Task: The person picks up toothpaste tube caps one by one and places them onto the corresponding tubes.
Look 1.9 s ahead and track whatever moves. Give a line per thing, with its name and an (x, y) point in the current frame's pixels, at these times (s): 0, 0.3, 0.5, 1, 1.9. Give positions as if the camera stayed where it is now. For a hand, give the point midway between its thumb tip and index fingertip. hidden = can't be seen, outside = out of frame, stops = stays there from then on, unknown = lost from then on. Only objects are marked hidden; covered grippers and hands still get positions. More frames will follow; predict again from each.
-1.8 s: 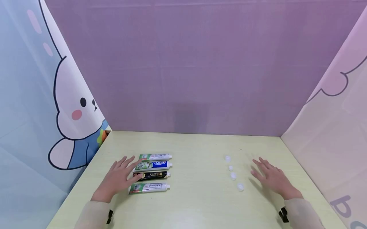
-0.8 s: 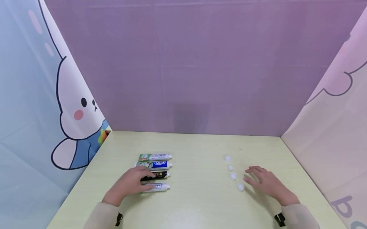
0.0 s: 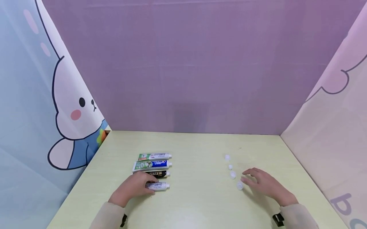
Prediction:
green and white toothpaste tube: (150, 186) (150, 186) (150, 186) (154, 184) (163, 179)
left hand: (155, 189) (155, 189) (156, 188) (160, 186) (170, 182)
right hand: (242, 177) (240, 178) (240, 178) (239, 181) (237, 186)

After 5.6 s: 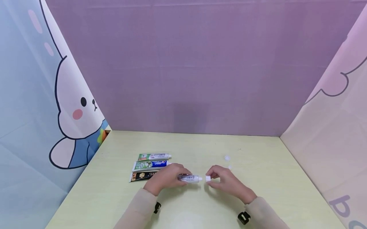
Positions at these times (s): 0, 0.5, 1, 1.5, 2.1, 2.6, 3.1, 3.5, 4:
right hand: (206, 181) (203, 182) (202, 181) (201, 180) (201, 175) stops

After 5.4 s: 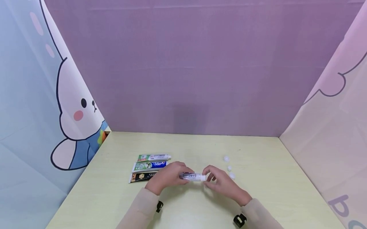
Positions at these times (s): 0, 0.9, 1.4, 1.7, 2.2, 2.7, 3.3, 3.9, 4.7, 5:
green and white toothpaste tube: (183, 176) (184, 176) (184, 176) (184, 175) (184, 175) (184, 175) (185, 175) (187, 176) (192, 179) (193, 180)
left hand: (190, 179) (191, 178) (190, 178) (190, 178) (191, 178) (191, 178) (191, 178) (191, 178) (180, 181) (181, 182)

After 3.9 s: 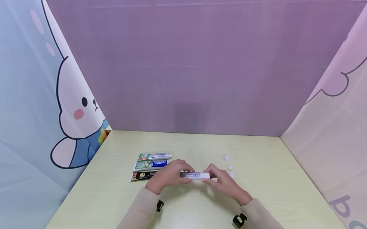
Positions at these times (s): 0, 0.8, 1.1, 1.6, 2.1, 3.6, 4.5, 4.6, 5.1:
green and white toothpaste tube: (188, 176) (192, 178) (193, 179) (194, 183) (196, 186) stops
white toothpaste cap: (207, 176) (211, 178) (212, 179) (212, 184) (214, 186) stops
left hand: (192, 178) (181, 180) (182, 181) (183, 185) (185, 187) (177, 180) (157, 175) stops
right hand: (202, 179) (207, 181) (207, 182) (208, 187) (209, 189) (211, 184) (220, 177) (221, 176) (224, 175)

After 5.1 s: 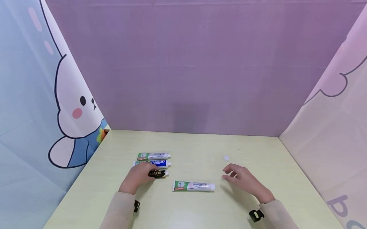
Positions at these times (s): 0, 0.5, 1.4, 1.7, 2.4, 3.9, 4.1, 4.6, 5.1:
black toothpaste tube: (151, 174) (151, 172) (164, 168) (170, 168) (180, 169) (182, 169) (183, 169) stops
white toothpaste cap: (232, 174) (232, 174) (232, 174) (232, 174) (233, 173) (231, 172) (228, 171) (223, 170) (215, 170)
left hand: (155, 176) (156, 174) (168, 171) (174, 171) (184, 172) (186, 172) (186, 172) (187, 172) (189, 173)
right hand: (222, 176) (224, 175) (230, 170) (231, 171) (230, 174) (228, 173) (226, 173) (221, 171) (212, 171)

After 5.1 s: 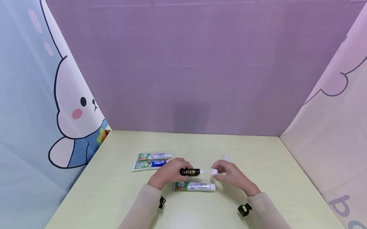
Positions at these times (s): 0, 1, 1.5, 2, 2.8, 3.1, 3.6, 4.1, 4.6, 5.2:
white toothpaste cap: (214, 172) (205, 172) stops
right hand: (212, 173) (203, 174) (202, 172) stops

